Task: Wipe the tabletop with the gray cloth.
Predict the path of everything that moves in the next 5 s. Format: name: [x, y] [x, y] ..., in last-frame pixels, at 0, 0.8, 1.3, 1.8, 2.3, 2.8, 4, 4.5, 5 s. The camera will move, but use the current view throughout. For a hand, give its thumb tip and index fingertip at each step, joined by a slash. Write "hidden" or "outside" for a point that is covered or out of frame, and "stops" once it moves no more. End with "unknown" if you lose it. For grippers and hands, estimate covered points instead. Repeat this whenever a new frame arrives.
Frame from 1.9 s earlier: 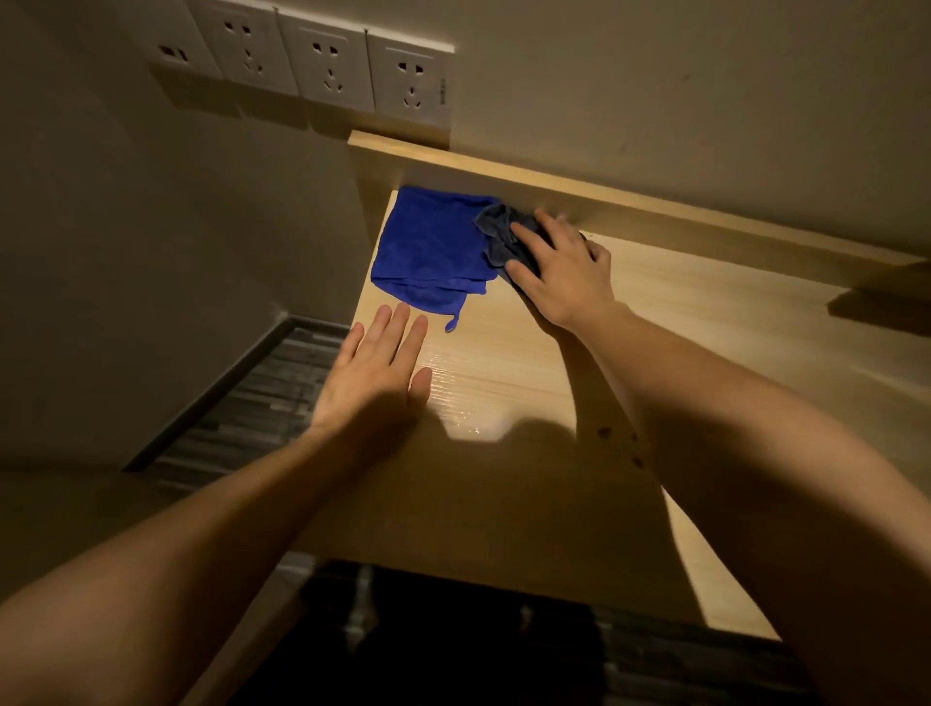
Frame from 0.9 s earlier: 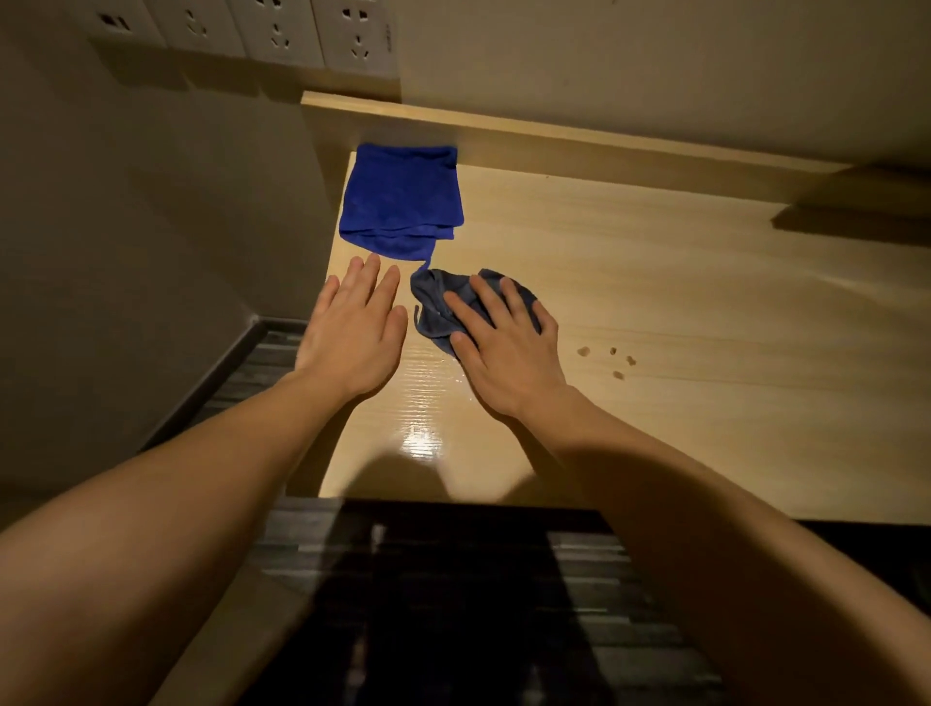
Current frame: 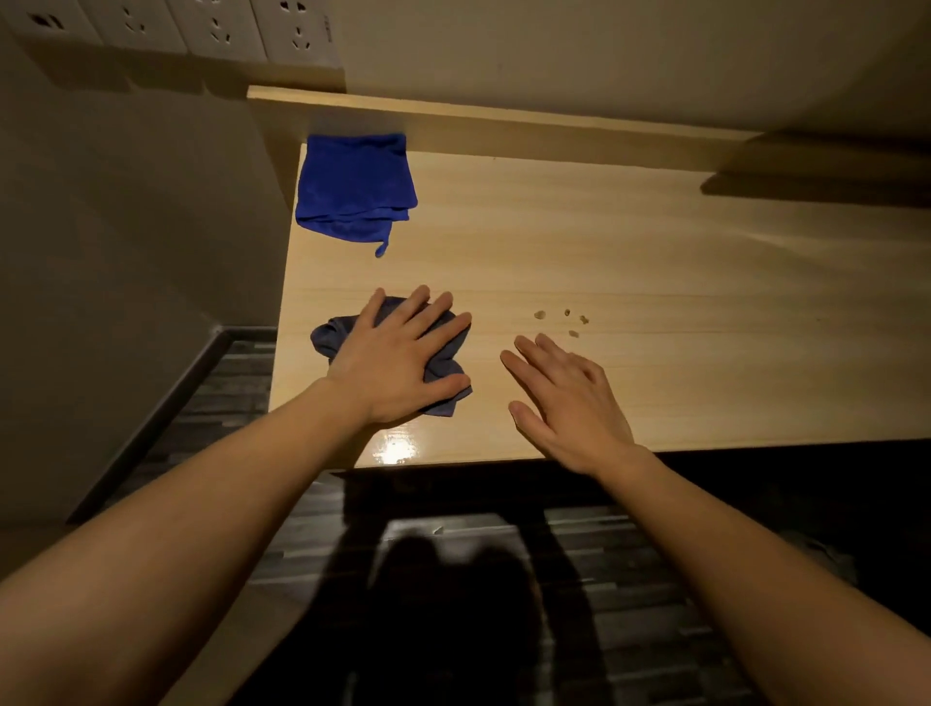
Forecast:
gray cloth: [393, 349] [402, 442] [510, 217] [484, 185] [495, 233] [505, 322] [593, 186] [565, 196] [544, 200]
left hand: [465, 373]/[465, 312] [461, 432]/[458, 407] [519, 196]/[512, 174] [536, 194]/[524, 166] [539, 251]/[514, 201] [550, 343]/[537, 297] [593, 209]/[598, 163] [470, 277]/[441, 246] [466, 278]/[439, 241]
right hand: [516, 401]/[510, 352] [578, 357]/[567, 320] [627, 301]/[624, 267] [628, 300]/[626, 265] [626, 301]/[623, 265] [628, 298]/[624, 266] [627, 303]/[623, 270] [603, 237]/[596, 213] [521, 227]/[505, 187]

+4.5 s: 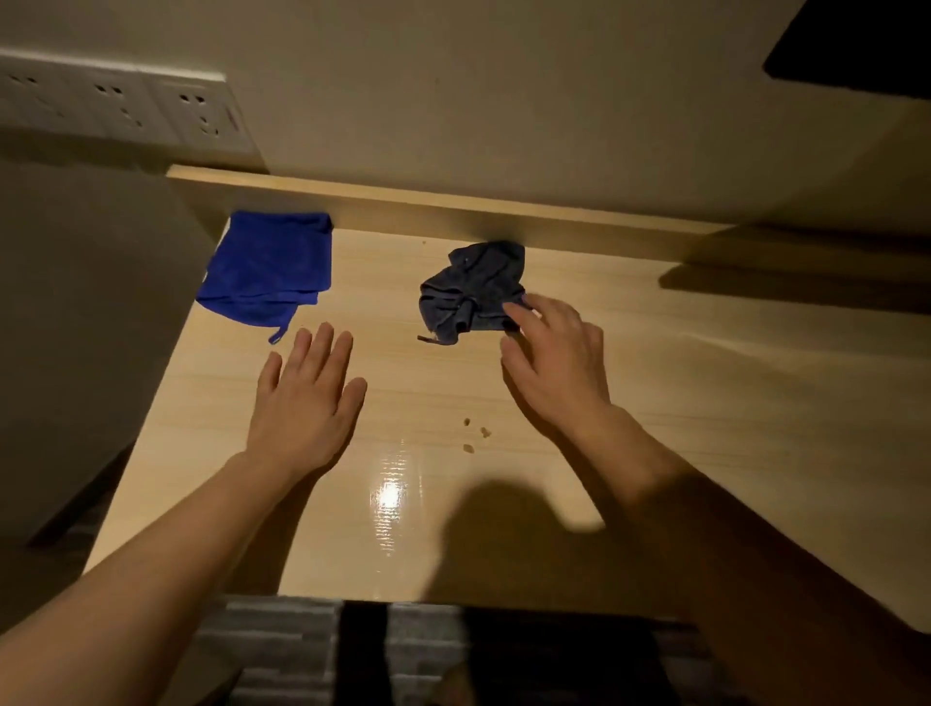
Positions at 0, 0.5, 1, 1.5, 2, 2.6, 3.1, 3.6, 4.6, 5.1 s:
gray cloth: [471, 290] [459, 289] [461, 385] [445, 528] [462, 571] [523, 278] [534, 353] [528, 509] [593, 302] [602, 297]
left hand: [356, 373]/[341, 332] [355, 372]/[338, 327] [352, 369]/[337, 326] [373, 406]/[370, 359] [448, 419]/[419, 365] [452, 413]/[419, 358] [450, 411]/[417, 357] [452, 414]/[418, 358] [538, 410]/[506, 355] [535, 410]/[503, 354]
right hand: [509, 338]/[510, 308] [428, 317]/[425, 269] [430, 405]/[425, 359] [419, 545]/[410, 494] [463, 568]/[454, 530] [504, 282]/[500, 262] [504, 377]/[491, 341] [502, 537]/[488, 487] [598, 293]/[584, 277] [574, 316]/[560, 287]

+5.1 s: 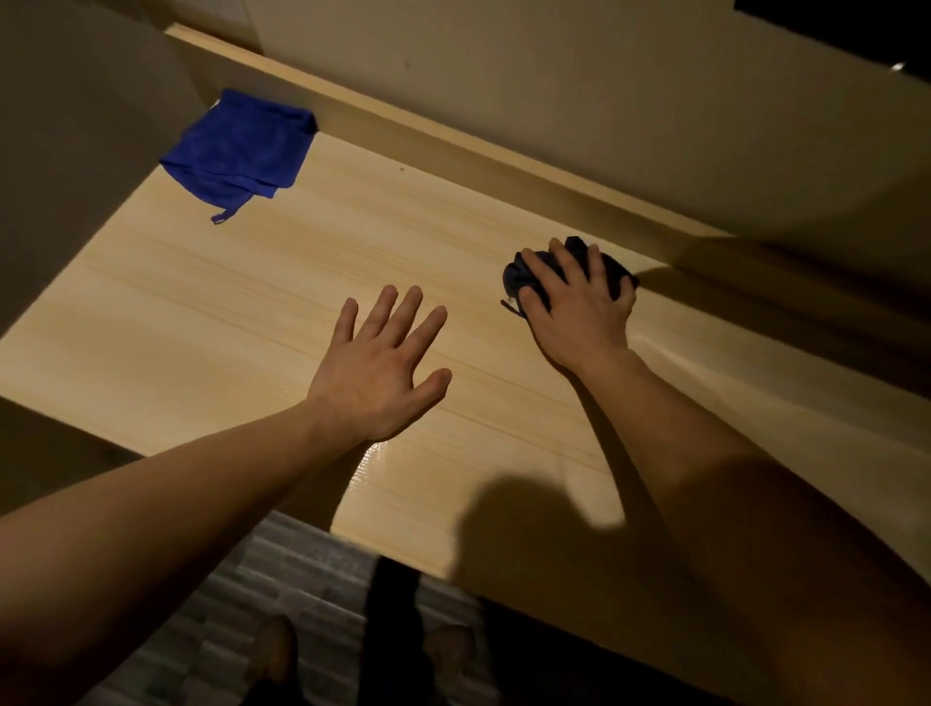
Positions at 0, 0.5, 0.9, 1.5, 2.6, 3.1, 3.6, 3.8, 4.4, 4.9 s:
gray cloth: [564, 275] [519, 433] [481, 532] [598, 382] [621, 434] [573, 564] [613, 533] [692, 376] [717, 323] [696, 458]
left hand: [446, 365]/[437, 300] [446, 364]/[437, 300] [455, 365]/[444, 302] [502, 395]/[493, 326] stops
right hand: [528, 287]/[529, 254] [479, 453]/[482, 407] [459, 547]/[460, 500] [614, 383]/[604, 355] [582, 450]/[579, 406] [540, 580]/[540, 526] [618, 547]/[603, 505] [706, 386]/[696, 358] [688, 331]/[685, 302] [659, 474]/[658, 429]

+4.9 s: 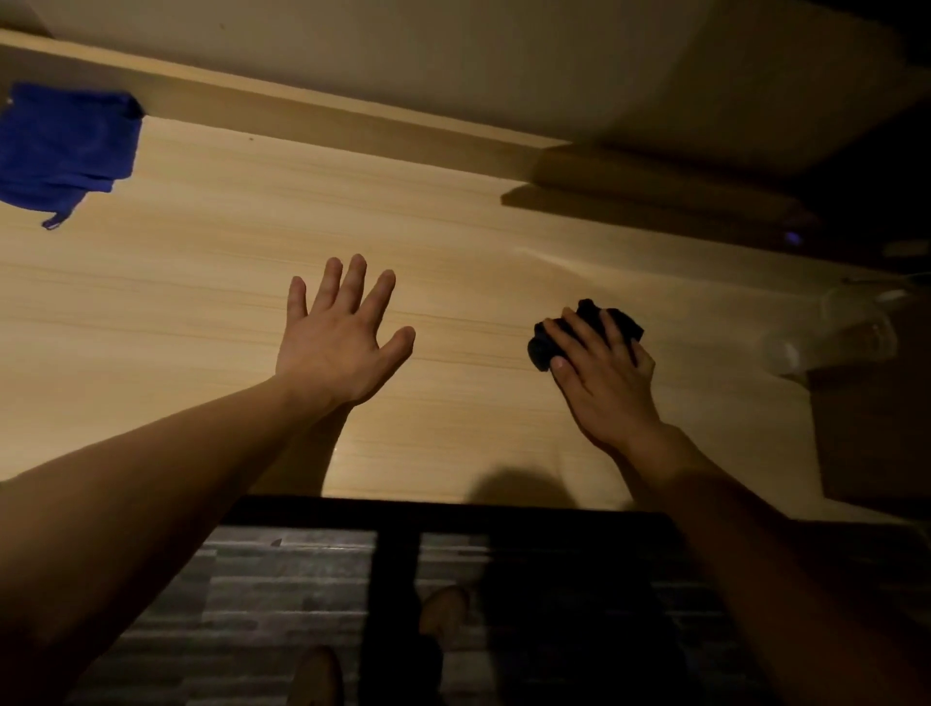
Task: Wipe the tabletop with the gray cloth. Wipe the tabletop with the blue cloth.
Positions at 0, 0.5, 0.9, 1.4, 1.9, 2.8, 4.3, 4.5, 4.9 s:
gray cloth: [585, 333] [568, 464] [449, 435] [202, 253] [220, 152] stops
blue cloth: [67, 147] [67, 147] [67, 147] [67, 147] [41, 125] [73, 161] [12, 410] [93, 239] [148, 227]
left hand: [410, 323]/[385, 265] [412, 327]/[388, 269] [385, 333]/[387, 368] [188, 224]/[211, 215] [49, 125]/[40, 94] [95, 165]/[110, 113] outside/[19, 369] [54, 201]/[94, 191] [176, 231]/[182, 178]
right hand: [560, 356]/[551, 322] [548, 491]/[537, 454] [447, 454]/[440, 397] [158, 267]/[160, 185] [184, 179]/[212, 147] [209, 268]/[263, 231] [246, 354]/[289, 303] [252, 354]/[293, 302] [263, 354]/[297, 298]

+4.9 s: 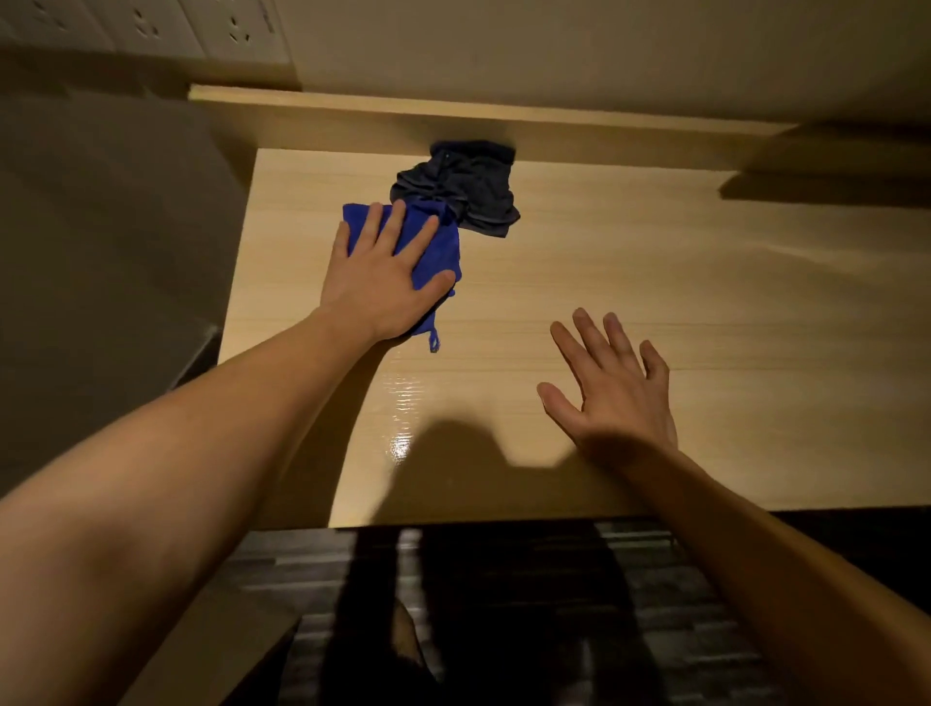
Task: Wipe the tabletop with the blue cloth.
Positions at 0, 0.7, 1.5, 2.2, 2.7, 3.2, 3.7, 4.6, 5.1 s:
blue cloth: [403, 266] [426, 404] [489, 415] [490, 285] [511, 385] [528, 456] [588, 388] [578, 250] [606, 391]
left hand: [452, 269]/[432, 215] [471, 415]/[451, 351] [503, 396]/[501, 361] [539, 289]/[515, 236] [557, 393]/[541, 330] [570, 486]/[542, 425] [611, 361]/[596, 339] [629, 257]/[608, 208] [645, 397]/[631, 341]
right hand: [548, 380]/[565, 321] [548, 380]/[562, 324] [642, 371]/[650, 321] [640, 369]/[650, 316] [640, 369]/[648, 316] [645, 369]/[649, 322] [722, 354]/[731, 308] stops

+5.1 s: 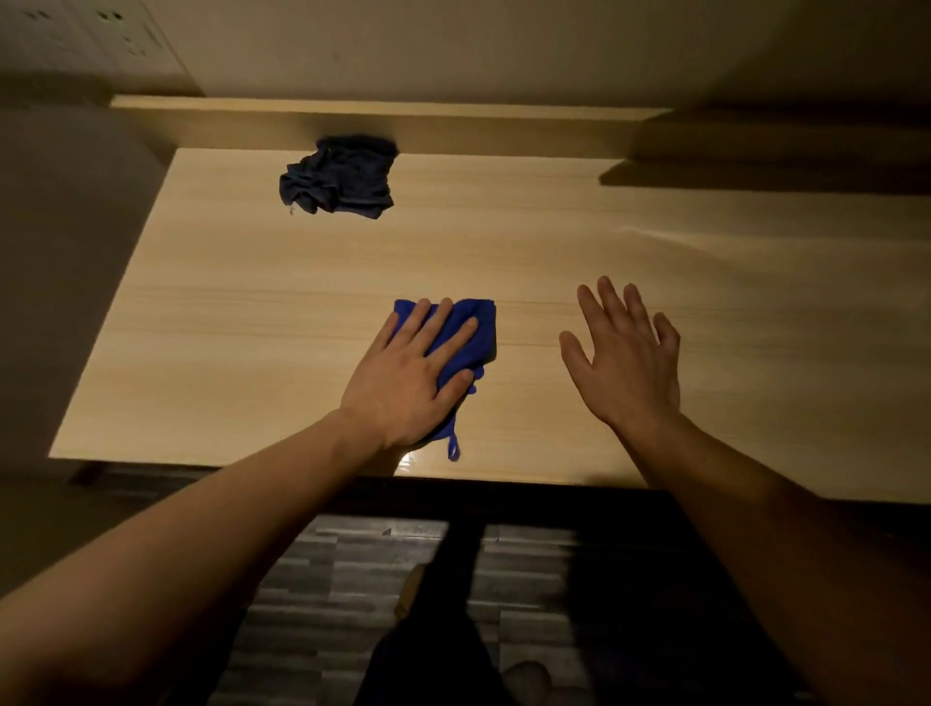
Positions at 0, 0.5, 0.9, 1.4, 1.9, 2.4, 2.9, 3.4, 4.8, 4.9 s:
blue cloth: [442, 361] [466, 432] [534, 203] [527, 184] [527, 200] [538, 304] [532, 405] [538, 447] [620, 337] [621, 364]
left hand: [468, 366]/[468, 314] [483, 458]/[483, 408] [567, 197]/[554, 152] [401, 281]/[386, 245] [399, 282]/[384, 243] [398, 281]/[383, 240] [406, 279]/[387, 241] [506, 288]/[485, 246] stops
right hand: [570, 332]/[590, 287] [568, 333]/[588, 290] [570, 333]/[589, 288] [548, 225]/[555, 205] [469, 207]/[490, 166] [475, 314]/[494, 258] [472, 417]/[485, 354] [516, 433]/[519, 404] [565, 350]/[567, 303] [565, 378]/[568, 326]

